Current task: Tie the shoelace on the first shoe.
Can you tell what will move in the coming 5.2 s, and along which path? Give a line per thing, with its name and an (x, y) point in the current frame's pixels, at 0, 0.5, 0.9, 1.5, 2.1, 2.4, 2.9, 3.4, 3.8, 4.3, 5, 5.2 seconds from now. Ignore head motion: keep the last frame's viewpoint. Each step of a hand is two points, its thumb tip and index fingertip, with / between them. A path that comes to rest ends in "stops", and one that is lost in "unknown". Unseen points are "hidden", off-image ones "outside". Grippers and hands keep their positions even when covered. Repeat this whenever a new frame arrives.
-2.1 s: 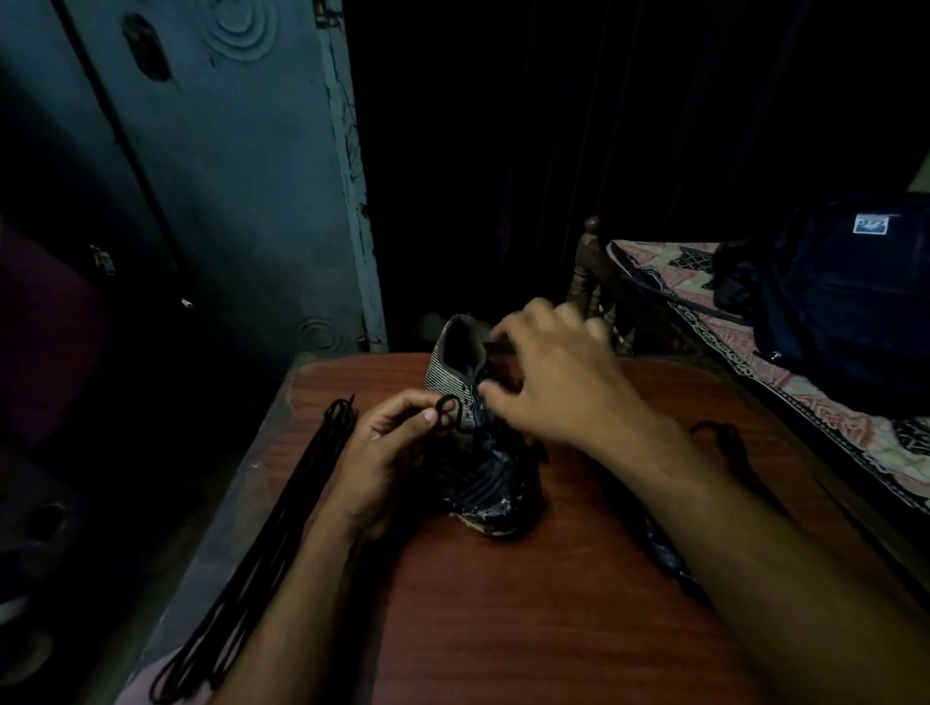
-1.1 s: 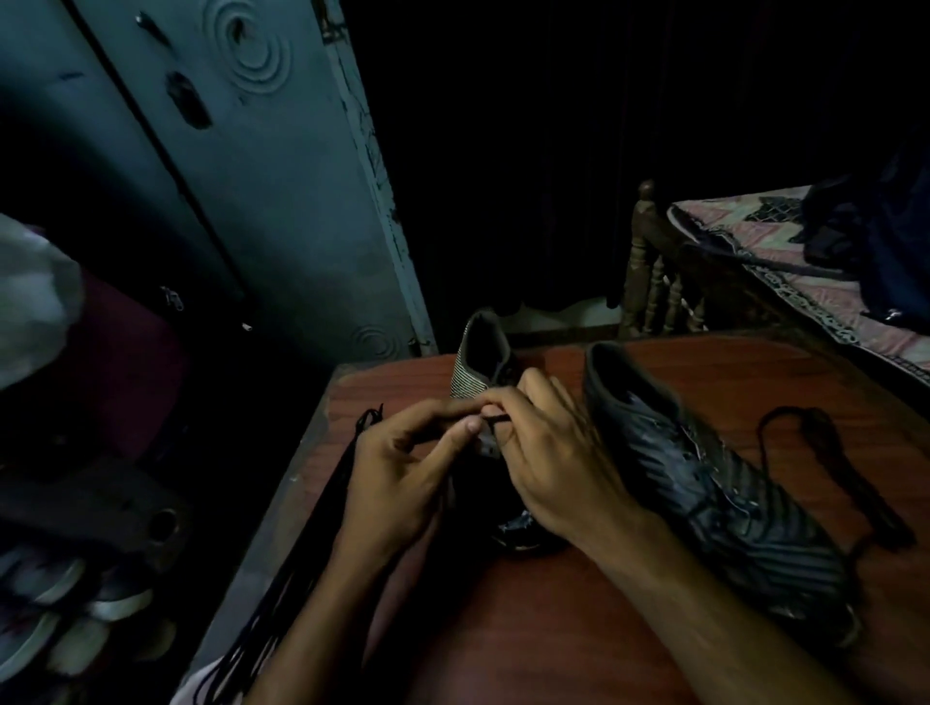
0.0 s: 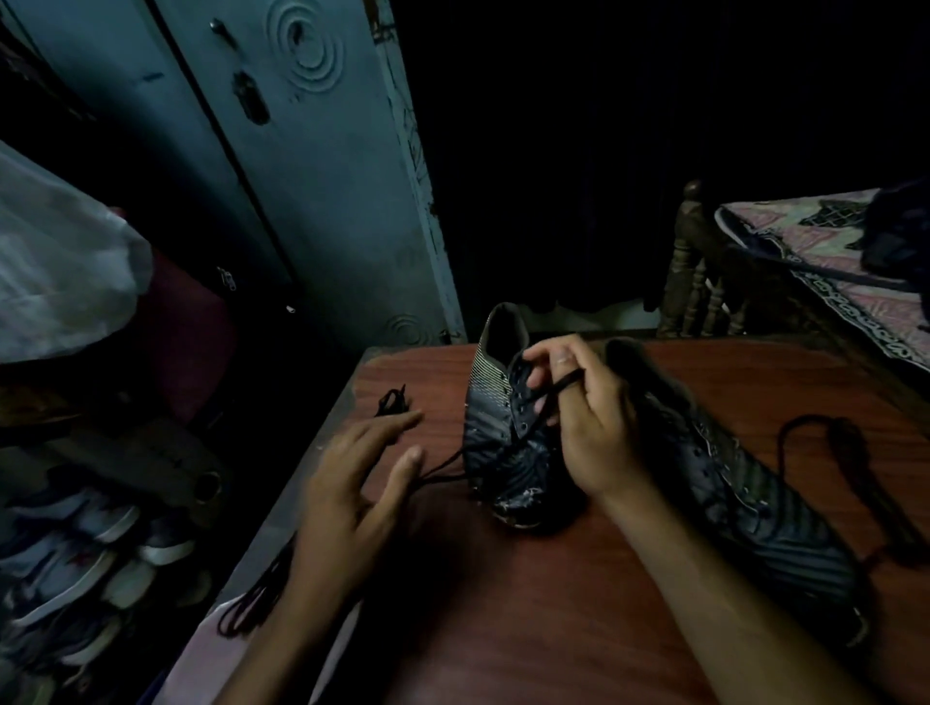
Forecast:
black shoelace: (501, 443) (493, 388) (493, 404) (506, 395) (529, 441) (538, 437) (541, 438) (539, 435) (541, 432) (539, 436) (506, 428) (507, 428)
left hand: (415, 450)/(423, 419) (480, 400)/(475, 413) (470, 420)/(472, 431) (487, 408)/(482, 412) (501, 427)/(508, 414) (502, 429)/(521, 412) (532, 434)/(524, 420) (537, 427)/(536, 419) (537, 425)/(534, 409) (501, 406)/(495, 418) (477, 423)/(480, 409) (476, 432)/(472, 423)
right hand: (558, 345)/(526, 356) (501, 405)/(506, 389) (568, 421)/(552, 424) (521, 391)/(521, 398) (541, 397)/(531, 391) (544, 410)/(529, 405) (546, 426)/(542, 415) (541, 431)/(539, 416) (538, 426)/(540, 419) (532, 426)/(537, 425) (536, 419)/(536, 418) (554, 391)/(553, 392)

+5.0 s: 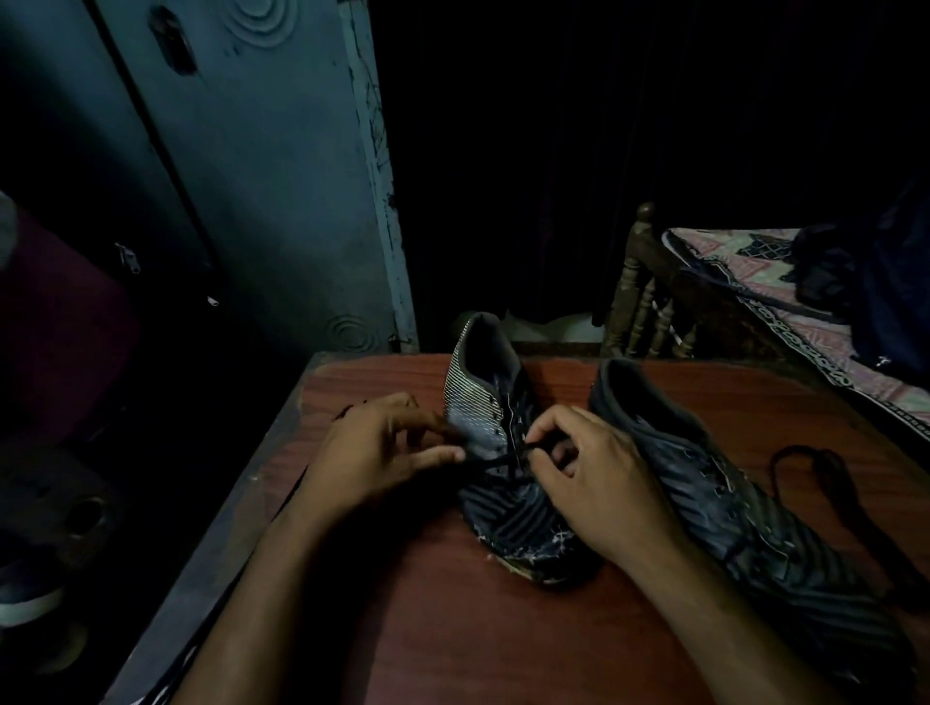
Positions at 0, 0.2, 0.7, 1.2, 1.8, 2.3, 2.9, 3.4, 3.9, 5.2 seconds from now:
black shoe with white-patterned heel: (507, 454) (507, 454) (507, 454) (507, 454) (507, 454) (502, 452) (500, 450) (503, 451) (510, 450) (533, 439)
black shoelace: (497, 461) (498, 461) (491, 421) (499, 461) (501, 468) (499, 464) (485, 441) (490, 448) (511, 428) (509, 460)
left hand: (463, 455)/(464, 436) (458, 464)/(453, 453) (400, 385)/(402, 395) (474, 463)/(470, 458) (423, 408)/(448, 410) (443, 418)/(441, 420) (391, 380)/(390, 385) (431, 399)/(440, 381) (492, 354)/(494, 349) (510, 495)/(522, 452)
right hand: (530, 449)/(534, 450) (555, 419)/(555, 421) (555, 410)/(560, 417) (544, 433)/(535, 434) (537, 459)/(536, 465) (534, 472)/(533, 466) (521, 470)/(523, 453) (505, 476)/(516, 428) (511, 470)/(523, 445) (535, 443)/(533, 436)

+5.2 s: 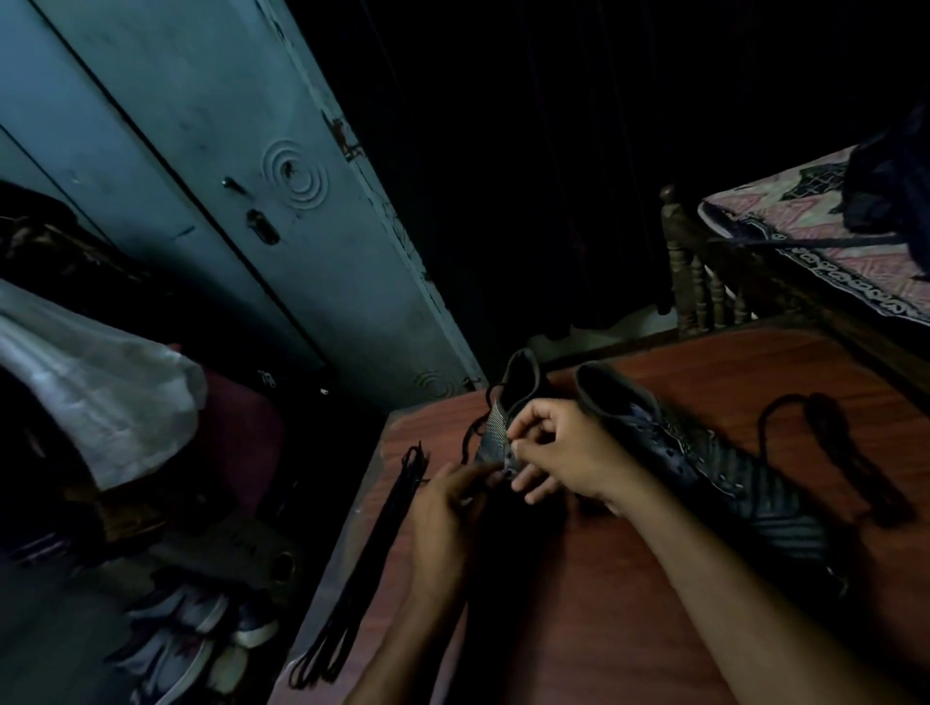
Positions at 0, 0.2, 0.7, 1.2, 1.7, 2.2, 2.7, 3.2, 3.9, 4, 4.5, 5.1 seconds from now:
black shoe with white-patterned heel: (511, 443) (507, 449) (502, 453) (501, 455) (496, 469) (498, 469) stops
black shoelace: (497, 462) (493, 475) (489, 486) (486, 481) (459, 488) (459, 471) (445, 457) (437, 443) (478, 435) (490, 464) (465, 444) (483, 486)
left hand: (501, 488)/(504, 455) (488, 487)/(491, 473) (466, 506)/(484, 522) (481, 485)/(488, 491) (410, 494)/(418, 533) (387, 461)/(390, 487) (365, 401)/(350, 467) (397, 392)/(402, 453) (432, 457)/(436, 451) (441, 471)/(453, 451) (432, 448)/(437, 446) (455, 474)/(457, 467)
right hand: (517, 447)/(514, 441) (505, 480)/(500, 478) (495, 475)/(503, 477) (496, 474)/(503, 477) (502, 474)/(510, 481) (503, 478)/(514, 482) (505, 478)/(517, 483) (466, 456)/(442, 445) (547, 364)/(565, 387) (532, 372)/(554, 395) (475, 442)/(486, 458) (489, 452)/(503, 474)

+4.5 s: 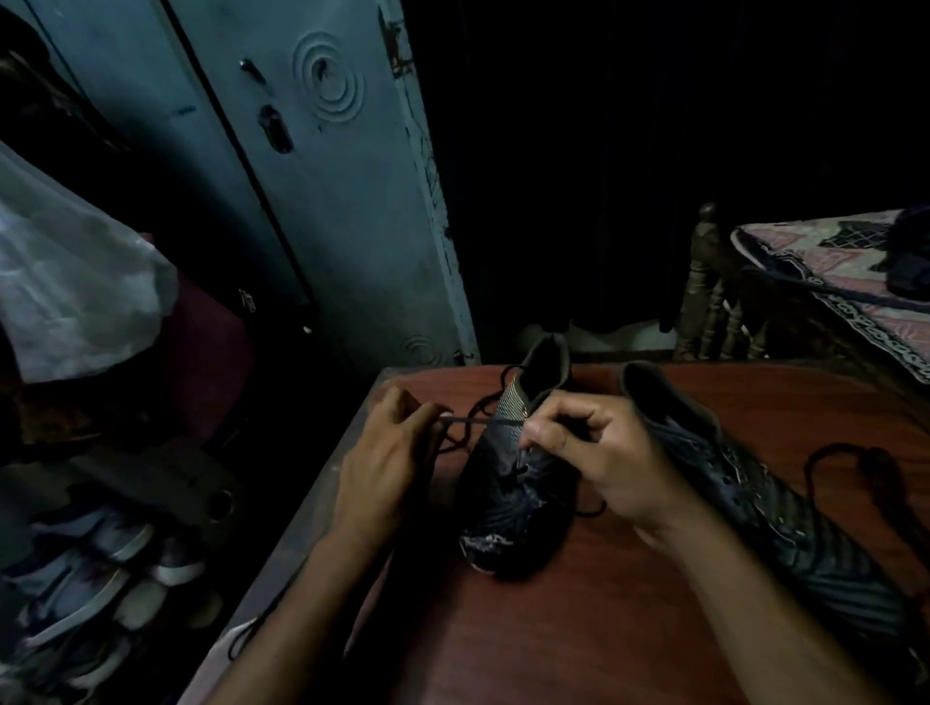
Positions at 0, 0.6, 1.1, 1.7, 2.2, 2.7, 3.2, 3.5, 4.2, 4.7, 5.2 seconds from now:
black shoelace: (494, 423) (499, 474) (494, 473) (496, 468) (485, 477) (482, 483) (487, 484) (491, 480) (494, 477) (494, 479) (525, 446)
left hand: (449, 419)/(449, 418) (465, 453)/(468, 446) (478, 459)/(478, 458) (483, 464)/(481, 462) (487, 461)/(479, 463) (486, 471)/(465, 457) (489, 475)/(482, 435) (490, 479)/(485, 433) (485, 477)/(488, 448) (487, 476)/(491, 440) (465, 481)/(479, 427)
right hand: (518, 425)/(527, 446) (519, 437)/(530, 466) (522, 475)/(527, 470) (507, 468)/(510, 459) (508, 471)/(508, 468) (504, 476)/(502, 471) (501, 474)/(502, 471) (502, 475)/(503, 474) (502, 475)/(505, 474) (499, 476)/(506, 478) (546, 417)/(559, 422)

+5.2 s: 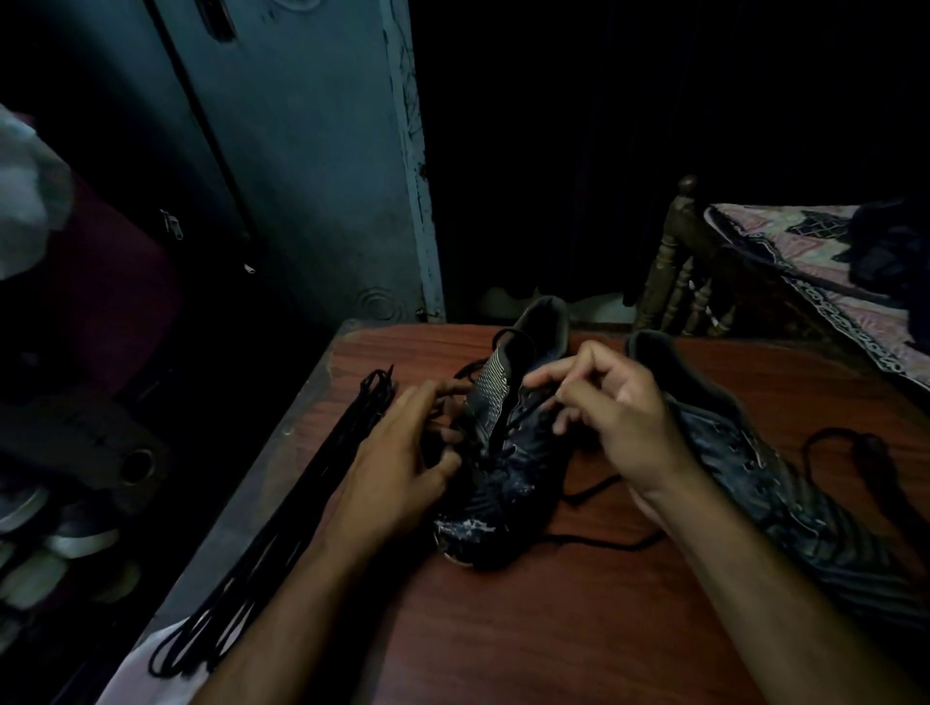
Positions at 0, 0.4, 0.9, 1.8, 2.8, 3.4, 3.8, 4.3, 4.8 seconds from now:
black shoelace: (530, 419) (535, 433) (543, 447) (547, 429) (545, 460) (547, 459) (566, 453) (583, 434) (574, 456)
left hand: (451, 455)/(475, 394) (449, 451)/(471, 395) (452, 454)/(471, 401) (455, 459)/(489, 423) (483, 464)/(499, 426) (491, 465)/(492, 432) (488, 467)/(513, 430) (537, 437)/(530, 449) (582, 472)/(593, 460)
right hand: (558, 387)/(574, 393) (544, 393)/(554, 401) (595, 427)/(610, 461) (590, 420)/(586, 424) (574, 426)/(572, 434) (566, 434)/(585, 475) (597, 403)/(597, 458) (609, 387)/(627, 461) (589, 416)/(596, 473)

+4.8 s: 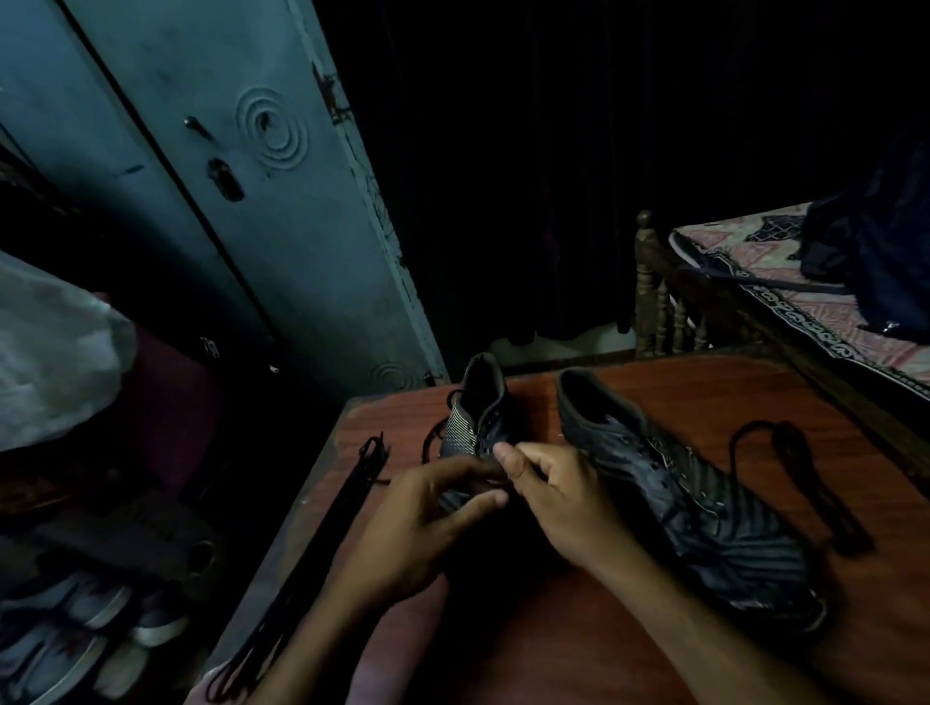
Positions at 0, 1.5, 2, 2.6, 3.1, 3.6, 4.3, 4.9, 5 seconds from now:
black shoe with white-patterned heel: (482, 462) (482, 462) (482, 462) (483, 479) stops
black shoelace: (497, 480) (505, 478) (475, 460) stops
left hand: (502, 491)/(512, 480) (512, 475)/(520, 459) (458, 453)/(456, 452) (451, 460)/(460, 453) (477, 472)/(476, 468) (478, 457)/(480, 443) (477, 468)/(477, 436) (472, 474)/(478, 438) (470, 473)/(478, 437)
right hand: (497, 446)/(525, 491) (512, 438)/(534, 486) (507, 443)/(519, 480) (486, 455)/(463, 431) (486, 464)/(483, 445) (488, 463)/(484, 447) (486, 472)/(482, 445) (482, 461)/(494, 460) (488, 448)/(500, 448)

